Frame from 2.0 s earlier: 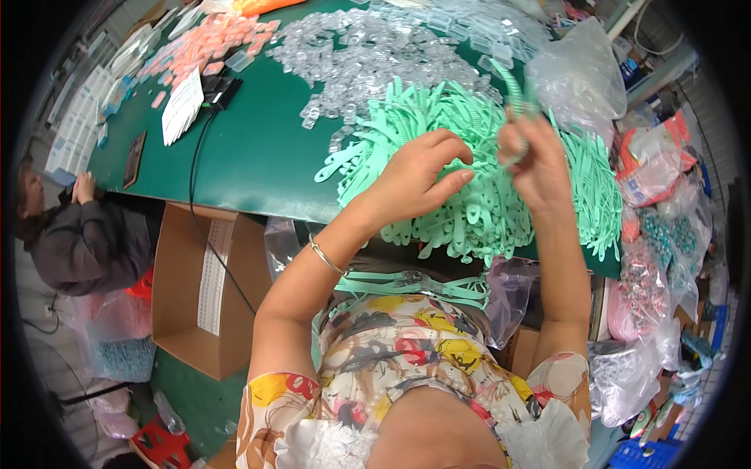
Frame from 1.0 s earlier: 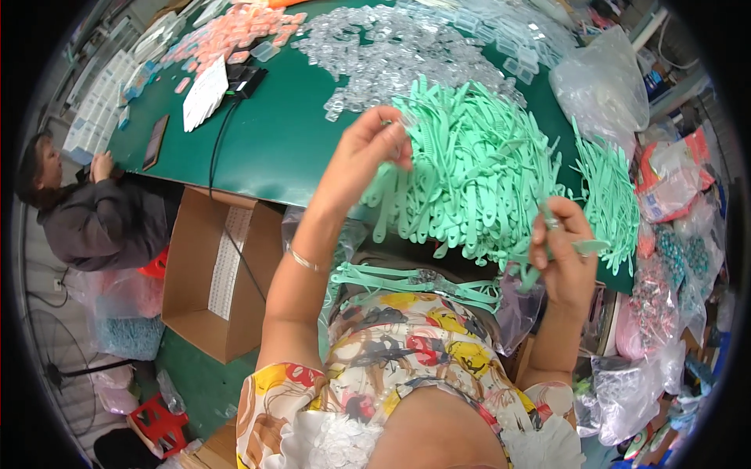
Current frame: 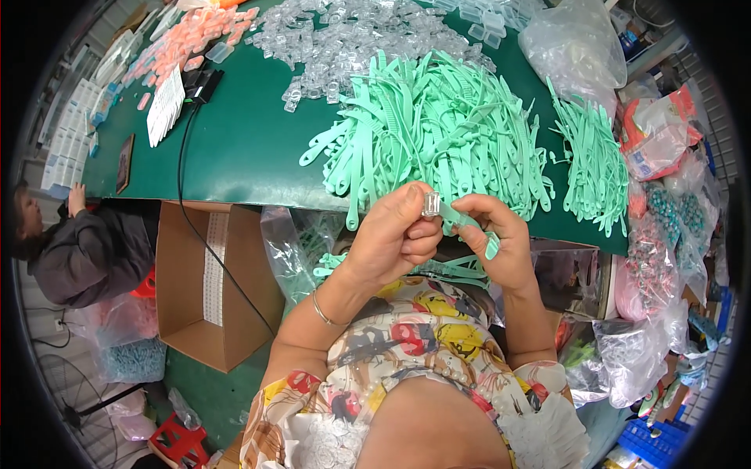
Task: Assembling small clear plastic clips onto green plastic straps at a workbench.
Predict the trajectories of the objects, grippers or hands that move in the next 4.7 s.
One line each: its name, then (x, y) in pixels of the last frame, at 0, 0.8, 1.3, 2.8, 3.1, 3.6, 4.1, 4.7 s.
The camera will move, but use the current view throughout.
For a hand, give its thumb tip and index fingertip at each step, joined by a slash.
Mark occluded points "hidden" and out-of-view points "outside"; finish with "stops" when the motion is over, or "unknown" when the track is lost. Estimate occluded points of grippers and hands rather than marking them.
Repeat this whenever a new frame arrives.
green plastic strap: (455, 217) (468, 231) (450, 241) (455, 243) (450, 241) (439, 199) (422, 273) (431, 291)
green plastic strap: (492, 244) (518, 244) (493, 260) (506, 249) (496, 235) (456, 241) (456, 228) (453, 230)
clear plastic clip: (431, 205) (452, 226) (443, 238) hidden (430, 243) (421, 214) (436, 215) (438, 223)
left hand: (409, 183)/(432, 207) (447, 222)/(449, 215) (436, 230)/(437, 239) (442, 238)/(443, 253) (434, 229)/(439, 235) (439, 234)/(438, 218) (420, 208)/(424, 238) (417, 209)/(429, 248)
right hand: (459, 227)/(456, 206) (490, 232)/(480, 235) (452, 250)/(453, 229) (461, 242)/(456, 252) (469, 246)/(471, 234) (441, 241)/(442, 224) (459, 235)/(460, 215) (455, 237)/(459, 220)

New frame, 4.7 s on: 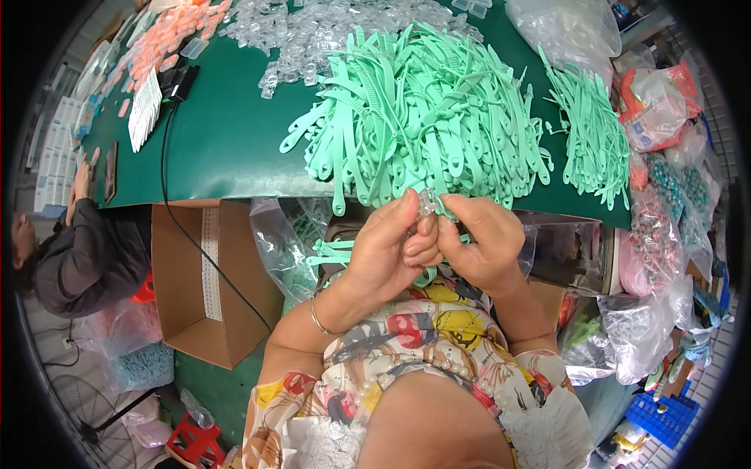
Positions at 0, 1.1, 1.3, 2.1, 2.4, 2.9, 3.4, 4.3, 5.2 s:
green plastic strap: (425, 277) hidden hidden hidden hidden hidden hidden (385, 246) hidden
green plastic strap: (445, 209) (446, 224) (444, 223) (439, 221) (435, 238) (445, 238) (459, 227) (466, 251) hidden
clear plastic clip: (427, 203) (426, 221) (423, 222) (408, 226) (412, 249) (423, 240) (435, 230) (423, 244) hidden
green plastic strap: hidden hidden hidden hidden hidden hidden hidden (568, 102) (629, 71)
left hand: (403, 189)/(420, 231) (428, 223)/(436, 214) (420, 218)/(429, 219) (428, 232)/(421, 212) (431, 264)/(426, 260) (434, 240)/(429, 244) (426, 229)/(433, 244) (360, 269)/(363, 249) (372, 76)/(365, 80)
right hand: (447, 217)/(450, 199) (463, 225)/(457, 221) (438, 232)/(439, 207) (453, 221)/(457, 209) (444, 246)/(449, 258) (432, 239)/(442, 218) (455, 245)/(456, 215) (568, 100)/(573, 99) (631, 82)/(616, 79)

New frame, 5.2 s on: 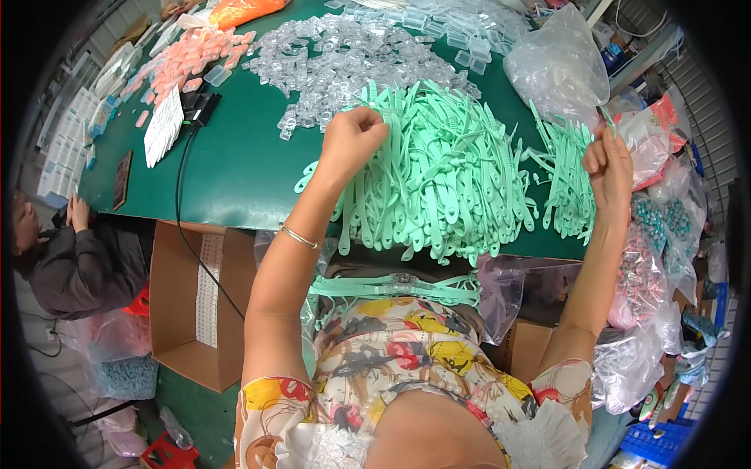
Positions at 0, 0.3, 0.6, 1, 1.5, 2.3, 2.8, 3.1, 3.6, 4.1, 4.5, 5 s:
green plastic strap: (608, 122) (493, 103) (543, 93) (621, 147) (527, 208) (447, 250) (444, 253) (446, 255) (443, 264) (430, 267) (438, 284) (432, 259)
green plastic strap: (385, 127) (420, 95) (492, 126) (592, 177) (535, 237) (493, 244) (467, 271) (494, 250) (489, 261) (480, 267) (488, 273) (472, 264)
clear plastic clip: hidden hidden hidden (302, 111) (357, 131) (435, 241) (435, 250) (426, 256) (434, 264) (413, 270) stops
left hand: (382, 131)/(376, 134) (408, 123)/(405, 124) (416, 166)/(413, 156) (311, 110)/(299, 100) (353, 138)/(359, 139) (416, 221)/(435, 239) (430, 244)/(430, 245) (430, 251)/(434, 249) (431, 256)/(427, 266) (438, 276)/(430, 275) (426, 279)/(425, 294) (417, 240)/(428, 266)
right hand: (609, 132)/(596, 131) (476, 118)/(459, 124) (544, 96)/(525, 96) (634, 147)/(618, 158) (536, 209)/(515, 213) (459, 245)/(447, 253) (451, 257)/(453, 250) (468, 246)/(453, 245) (438, 275)/(439, 257) (445, 261)/(445, 270) (454, 282)/(456, 300) (446, 258)/(440, 256)

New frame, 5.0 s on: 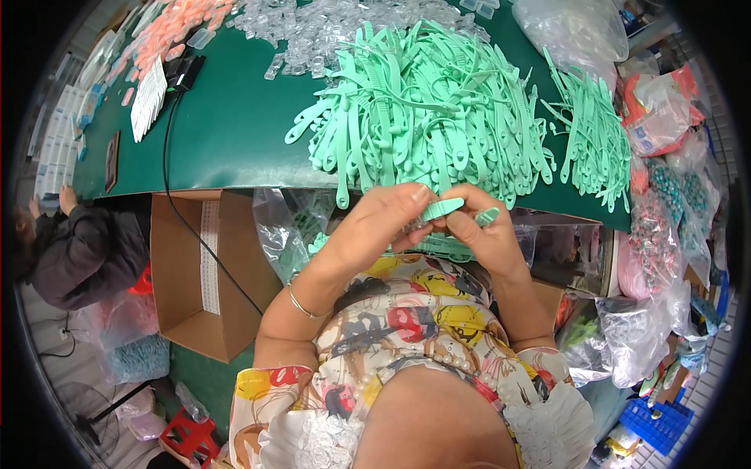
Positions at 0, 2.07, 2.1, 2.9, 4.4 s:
green plastic strap: (487, 217) (443, 216) (443, 216) (442, 214) (435, 225)
clear plastic clip: (414, 223) (428, 207) (428, 207) (434, 214) hidden
left hand: (423, 186)/(437, 217) (412, 193)/(424, 202) (412, 192)/(426, 201) (422, 201)/(434, 206) (420, 219)/(415, 218)
right hand: (457, 209)/(450, 207) (443, 203)/(441, 187) (442, 203)/(440, 187) (435, 204)/(434, 186) (427, 238)/(428, 213)

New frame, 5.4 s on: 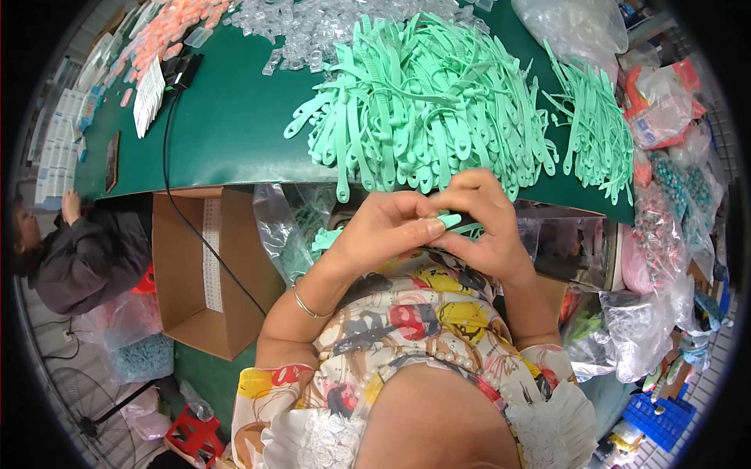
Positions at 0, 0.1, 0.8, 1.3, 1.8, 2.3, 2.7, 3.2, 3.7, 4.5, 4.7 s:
green plastic strap: hidden hidden (390, 240) (371, 240) hidden hidden hidden hidden hidden hidden hidden
green plastic strap: (448, 220) (450, 221) (468, 238) (456, 238) hidden hidden hidden hidden hidden hidden hidden
clear plastic clip: hidden hidden (433, 239) (412, 232) hidden hidden hidden hidden hidden hidden hidden
green plastic strap: hidden hidden hidden (579, 105) (616, 88) (577, 72) (494, 70) (543, 50) (525, 136) (460, 190) (460, 184)
green plastic strap: hidden hidden hidden hidden hidden (397, 63) (441, 17) (517, 136) (555, 146) (497, 190) (488, 197)
clear plastic clip: hidden hidden hidden hidden hidden hidden hidden hidden (309, 68) (452, 189) (442, 184)
left hand: (438, 218)/(435, 230) (433, 215)/(430, 229) (356, 251)/(365, 229) (340, 261)/(344, 234) (344, 84)/(333, 79) (380, 66)/(393, 54) (409, 47)/(424, 41) (303, 52)/(289, 43) (300, 68)/(309, 68) (437, 173)/(449, 191) (440, 181)/(440, 185)
right hand: (437, 231)/(441, 200) (440, 234)/(443, 205) (477, 245)/(478, 230) (572, 101)/(584, 95) (614, 95)/(608, 86) (566, 83)/(555, 82) (482, 32)/(456, 51) (535, 61)/(502, 60) (536, 138)/(518, 143) (469, 186)/(460, 194) (464, 185)/(465, 180)

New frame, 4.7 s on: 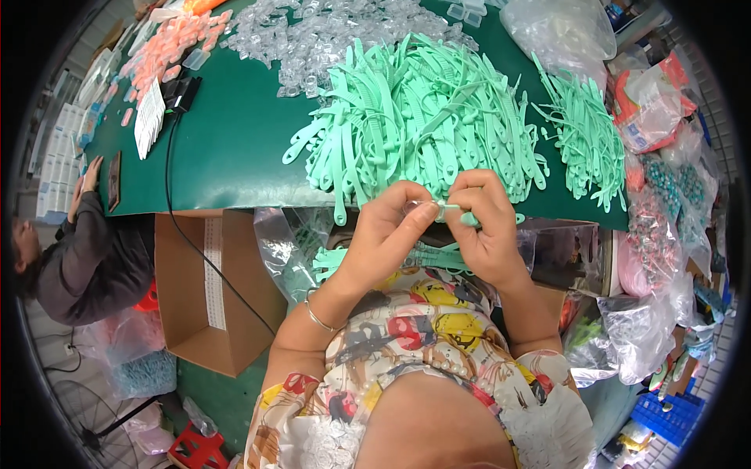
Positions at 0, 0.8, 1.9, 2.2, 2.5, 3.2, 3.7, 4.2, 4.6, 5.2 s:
green plastic strap: (448, 208) (437, 231) (427, 237) (443, 258) (440, 232) hidden hidden hidden hidden hidden
green plastic strap: (475, 219) (485, 226) (477, 240) (490, 247) (477, 235) (446, 227) (436, 216) (428, 227) (423, 226) (435, 231)
clear plastic clip: (432, 209) (428, 231) (409, 245) (407, 238) (404, 231) (397, 211) (419, 217) (417, 225) stops
left hand: (430, 206)/(431, 209) (419, 225)/(420, 232) (438, 249)/(424, 248) (430, 257)/(426, 271) (425, 229)/(428, 251) (400, 212)/(401, 199) (404, 212)/(411, 227) (400, 215)/(408, 243) (394, 214)/(405, 245) (408, 227)/(414, 226)
right hand: (453, 209)/(453, 203) (437, 244)/(439, 219) (443, 239)/(443, 247) (459, 253)/(463, 274) (445, 228)/(442, 229) (428, 227)/(419, 214) (448, 211)/(440, 212) (434, 219)/(424, 225) (430, 219)/(424, 224) (461, 231)/(447, 238)

